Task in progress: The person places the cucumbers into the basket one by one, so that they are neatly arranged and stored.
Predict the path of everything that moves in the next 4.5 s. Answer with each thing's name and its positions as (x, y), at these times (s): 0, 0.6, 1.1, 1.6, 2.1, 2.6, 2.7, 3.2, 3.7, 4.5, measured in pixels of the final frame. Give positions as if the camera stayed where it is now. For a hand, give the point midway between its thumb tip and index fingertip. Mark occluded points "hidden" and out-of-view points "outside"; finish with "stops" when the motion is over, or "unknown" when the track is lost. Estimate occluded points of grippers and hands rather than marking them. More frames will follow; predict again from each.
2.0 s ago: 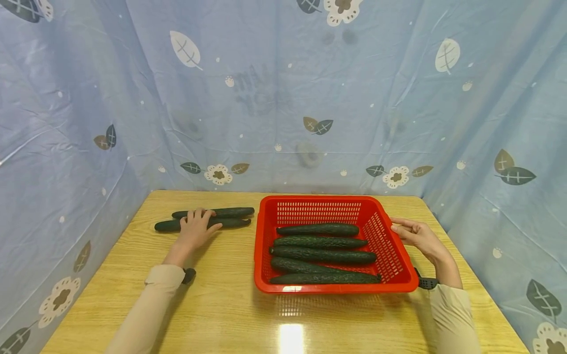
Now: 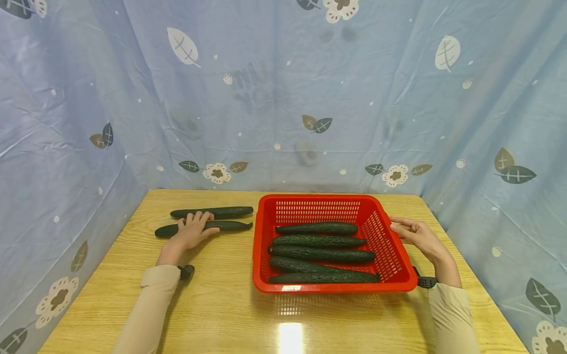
slightly curved dark green cucumber: (203, 226) (199, 215) (201, 206) (211, 198) (236, 194) (263, 194) (267, 194) (291, 200) (310, 207) (318, 219)
left hand: (216, 226) (213, 215) (215, 205) (224, 197) (250, 193) (277, 193) (281, 194) (305, 199) (326, 206) (336, 217)

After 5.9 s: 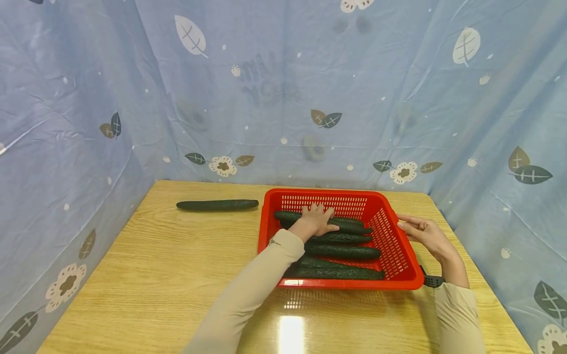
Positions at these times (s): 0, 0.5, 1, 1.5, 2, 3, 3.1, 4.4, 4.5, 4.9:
left hand: (338, 224) (339, 222) (339, 218) (333, 211) (318, 208) (273, 198) (271, 198) (233, 205) stops

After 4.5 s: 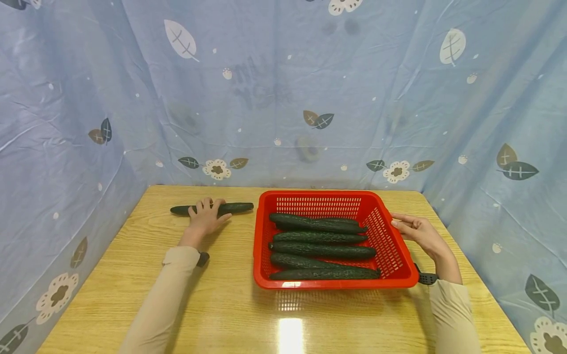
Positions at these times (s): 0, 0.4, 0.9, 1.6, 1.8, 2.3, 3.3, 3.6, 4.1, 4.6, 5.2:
straight dark green cucumber: (212, 208) (212, 208) (212, 208) (211, 209) (210, 210) (208, 208) (213, 196) (219, 194) (232, 192) (238, 195) (256, 193)
left hand: (228, 208) (228, 208) (229, 207) (229, 208) (229, 208) (228, 205) (234, 191) (241, 190) (254, 189) (262, 191) (281, 190)

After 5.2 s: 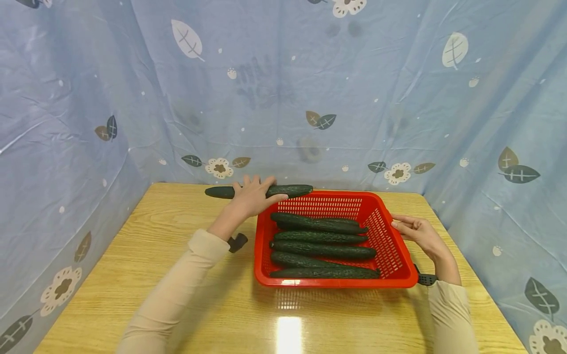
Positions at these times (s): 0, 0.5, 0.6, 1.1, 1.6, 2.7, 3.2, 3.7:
straight dark green cucumber: (259, 192) (283, 192) (290, 193) (313, 205) (322, 217) (319, 229) (318, 231) (318, 236)
left hand: (283, 190) (308, 192) (313, 193) (337, 201) (343, 214) (338, 228) (336, 232) (333, 237)

